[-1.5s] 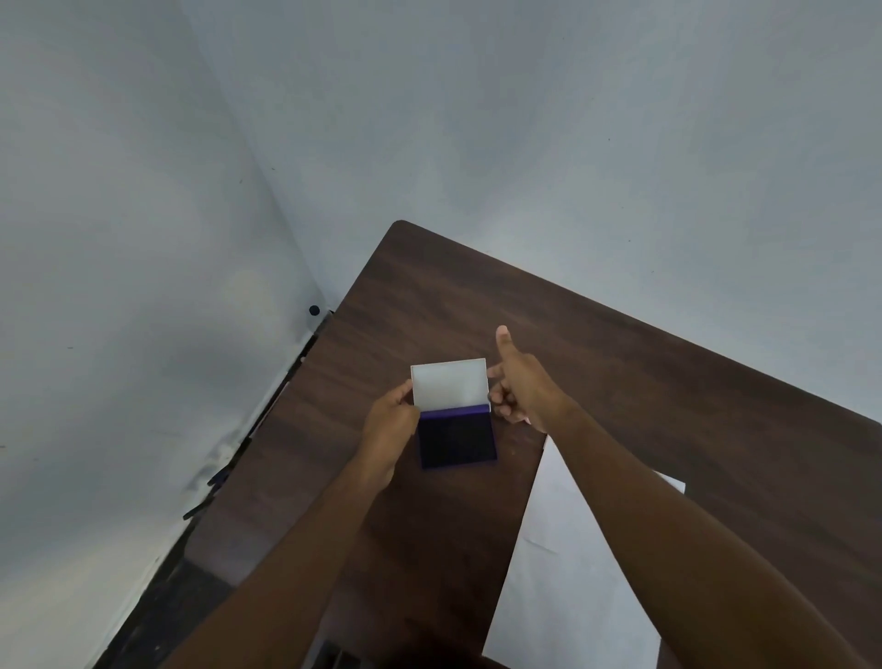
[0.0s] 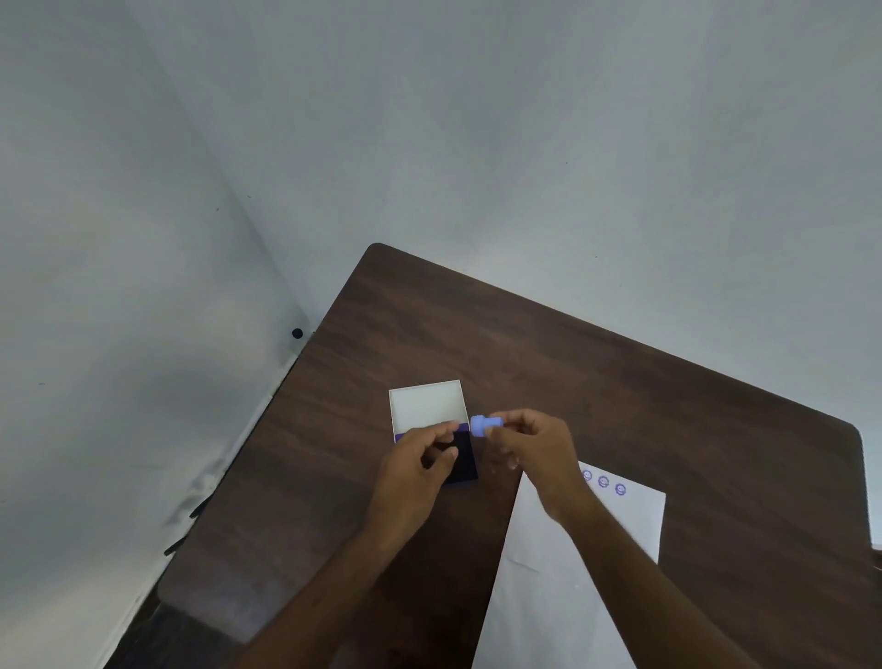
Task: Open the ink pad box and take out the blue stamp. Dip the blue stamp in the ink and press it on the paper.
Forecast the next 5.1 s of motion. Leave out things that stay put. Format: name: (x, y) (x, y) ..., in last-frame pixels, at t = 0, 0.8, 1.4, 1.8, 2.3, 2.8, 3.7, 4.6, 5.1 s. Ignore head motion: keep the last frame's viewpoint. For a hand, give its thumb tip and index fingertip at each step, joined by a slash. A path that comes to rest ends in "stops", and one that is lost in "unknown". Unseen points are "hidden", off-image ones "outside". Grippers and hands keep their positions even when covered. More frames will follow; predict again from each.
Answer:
blue stamp: (488, 425) (490, 439) (489, 440) (498, 434) (496, 430) (450, 440) (449, 441) (436, 460) (418, 461)
round blue stamp cap: (475, 426) (476, 437) (475, 438) (468, 427) (456, 435) (377, 459) (370, 475) stops
left hand: (451, 446)/(451, 421) (475, 446)/(474, 420) (475, 446)/(475, 421) (469, 437)/(467, 412) (452, 450)/(450, 420) (375, 471)/(372, 446) (364, 480)/(361, 456) (403, 478)/(392, 446) (412, 486)/(388, 420)
right hand: (487, 425)/(491, 424) (489, 437)/(482, 434) (489, 437)/(483, 433) (506, 431)/(488, 428) (500, 431)/(486, 429) (454, 440)/(435, 435) (453, 441)/(430, 430) (437, 457)/(441, 453) (415, 467)/(420, 453)

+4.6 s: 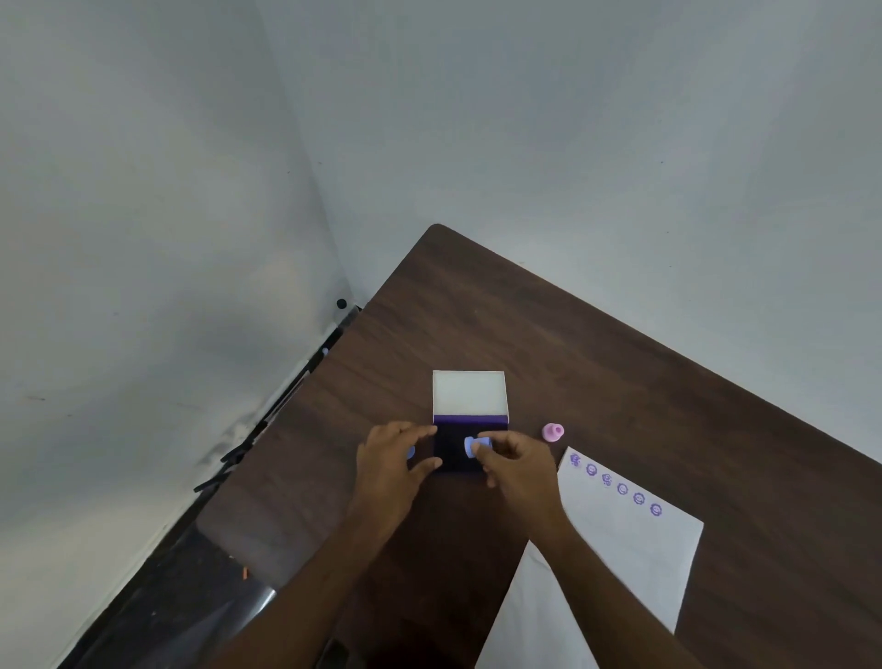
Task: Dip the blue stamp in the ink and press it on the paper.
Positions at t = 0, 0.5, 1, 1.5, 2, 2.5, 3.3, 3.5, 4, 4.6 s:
blue stamp: (477, 446) (456, 444) (456, 445) (455, 444) (481, 446) (575, 466) (722, 535) (705, 534) (681, 522) (677, 521)
left hand: (439, 458)/(432, 425) (446, 467)/(431, 399) (445, 467)/(433, 404) (447, 466)/(433, 405) (456, 467)/(446, 420) (512, 499)/(515, 466) (642, 533)/(646, 514) (651, 534)/(653, 499) (639, 536)/(658, 488) (641, 533)/(657, 486)
right hand: (478, 443)/(480, 440) (451, 449)/(458, 436) (449, 452)/(458, 436) (448, 452)/(457, 437) (479, 441)/(479, 446) (583, 467)/(562, 460) (728, 539)/(708, 530) (704, 533)/(702, 534) (670, 519)/(684, 524) (668, 520)/(678, 523)

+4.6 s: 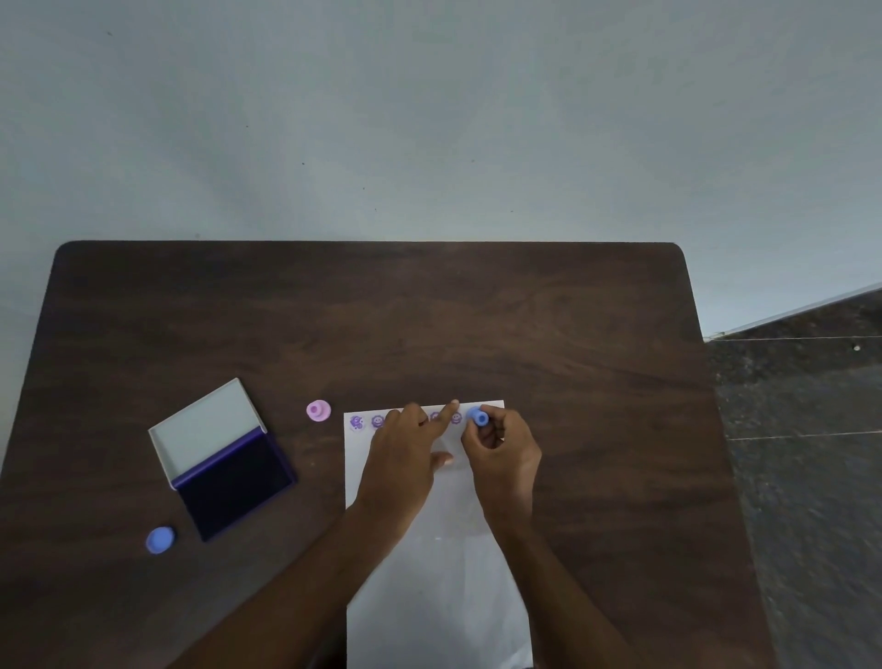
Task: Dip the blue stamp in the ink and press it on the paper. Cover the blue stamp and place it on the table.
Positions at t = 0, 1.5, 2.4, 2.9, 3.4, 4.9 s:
blue stamp: (478, 417) (483, 412) (471, 432) (378, 446) (230, 500) (168, 529)
left hand: (455, 448)/(450, 393) (454, 447)/(450, 390) (429, 441)/(415, 409) (320, 479)/(319, 442) (158, 576)/(150, 544) (148, 556)/(128, 537)
right hand: (469, 422)/(481, 417) (479, 417)/(483, 416) (462, 432)/(473, 424) (370, 449)/(384, 439) (230, 506)/(232, 485) (162, 539)/(175, 511)

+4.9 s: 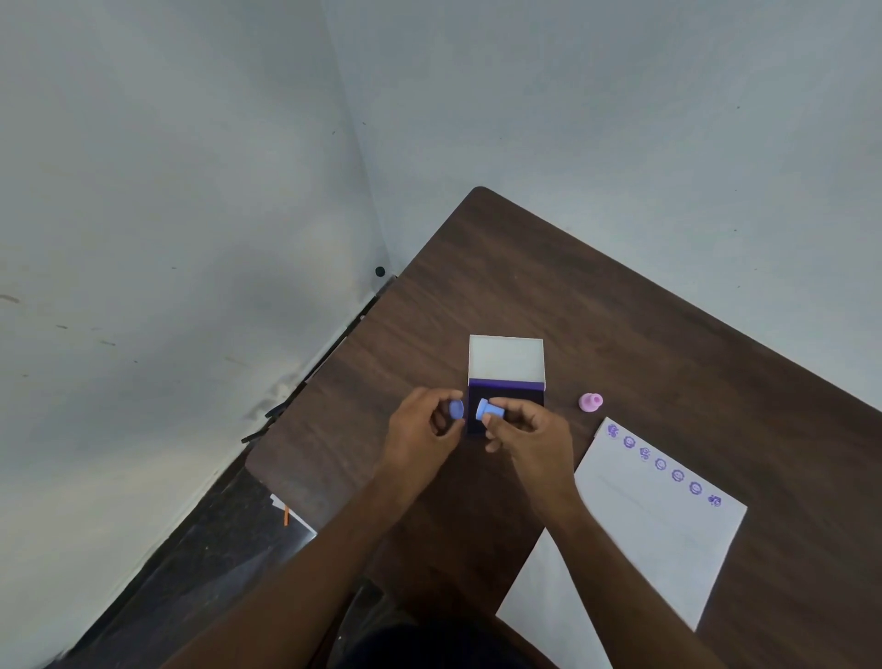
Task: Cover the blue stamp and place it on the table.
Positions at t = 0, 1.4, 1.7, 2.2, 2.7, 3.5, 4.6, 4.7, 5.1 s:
blue stamp: (489, 411) (485, 416) (485, 417) (486, 410) (505, 410) (539, 395) (589, 387) (587, 386) (582, 383)
round blue stamp cap: (456, 410) (470, 412) (470, 413) (472, 407) (491, 407) (525, 391) hidden hidden hidden
left hand: (458, 418)/(450, 397) (470, 420)/(477, 403) (471, 423)/(476, 403) (469, 415)/(469, 389) (489, 412)/(490, 397) (524, 399)/(529, 380) (572, 387)/(565, 371) stops
right hand: (488, 414)/(494, 402) (482, 424)/(483, 409) (482, 427)/(483, 411) (484, 419)/(486, 403) (503, 416)/(511, 397) (536, 398)/(538, 387) (587, 385)/(590, 390) (586, 386)/(590, 389) (583, 375)/(583, 381)

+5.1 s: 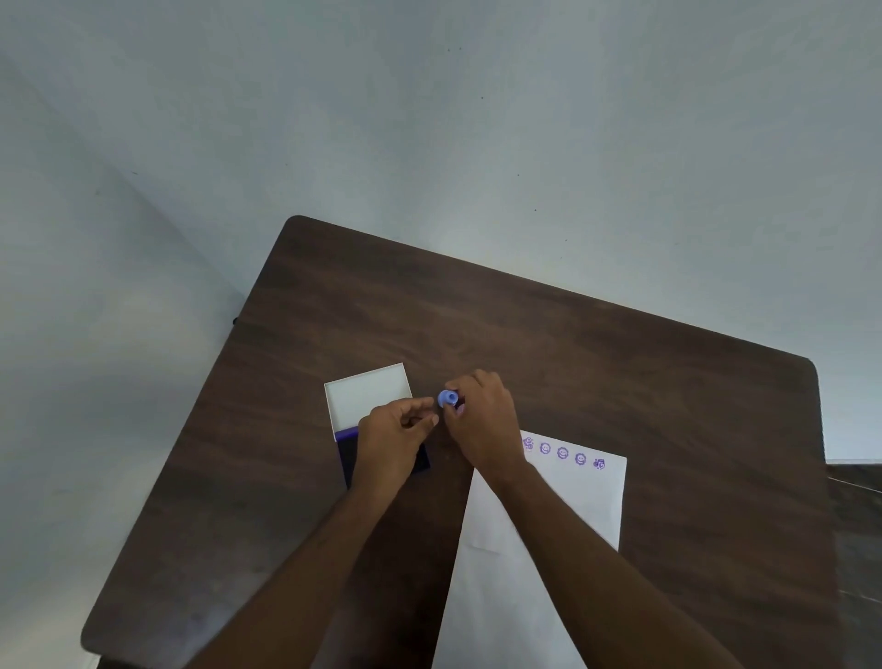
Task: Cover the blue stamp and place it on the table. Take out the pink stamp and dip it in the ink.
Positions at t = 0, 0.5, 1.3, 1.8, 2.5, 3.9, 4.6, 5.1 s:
pink stamp: (467, 410) (466, 411) (465, 413) (447, 425) (424, 435) (362, 451) (389, 446) (406, 440)
round pink stamp cap: hidden hidden (454, 417) (431, 428) (399, 438) (300, 485) hidden hidden
left hand: (433, 414)/(426, 398) (439, 415)/(432, 399) (437, 428)/(429, 401) (433, 440)/(428, 413) (401, 454)/(396, 428) (310, 490)/(298, 464) (373, 484)/(360, 432) (356, 483)/(337, 439)
right hand: (446, 391)/(450, 396) (456, 403)/(465, 395) (459, 406)/(468, 414) (438, 426)/(441, 426) (419, 437)/(419, 438) (357, 463)/(344, 451) (385, 452)/(352, 442) (404, 443)/(393, 444)

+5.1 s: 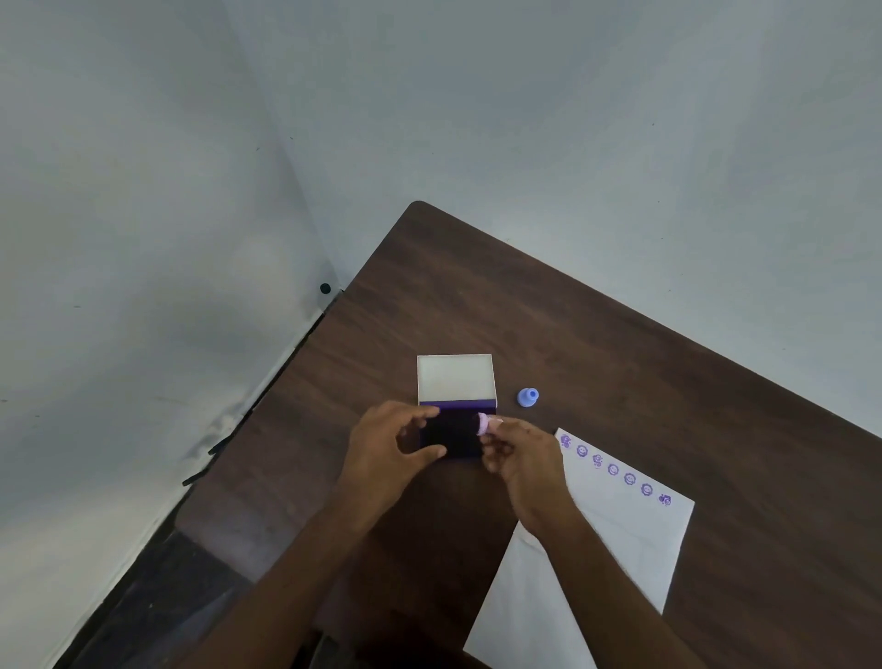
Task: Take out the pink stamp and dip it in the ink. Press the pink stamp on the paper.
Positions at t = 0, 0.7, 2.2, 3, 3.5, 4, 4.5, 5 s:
pink stamp: (487, 425) (466, 430) (481, 428) (664, 497) (713, 528) (694, 515) stops
left hand: (443, 448)/(434, 405) (446, 458)/(428, 388) (469, 446)/(448, 384) (620, 527)/(630, 483) (655, 543)/(674, 510) (635, 541)/(662, 511) (637, 536)/(669, 507) (632, 538)/(662, 510)
right hand: (491, 424)/(481, 423) (461, 434)/(466, 423) (480, 422)/(482, 427) (662, 492)/(653, 497) (714, 519)/(702, 524) (694, 513)/(688, 516) (687, 509)/(687, 508) (686, 507)/(687, 509)

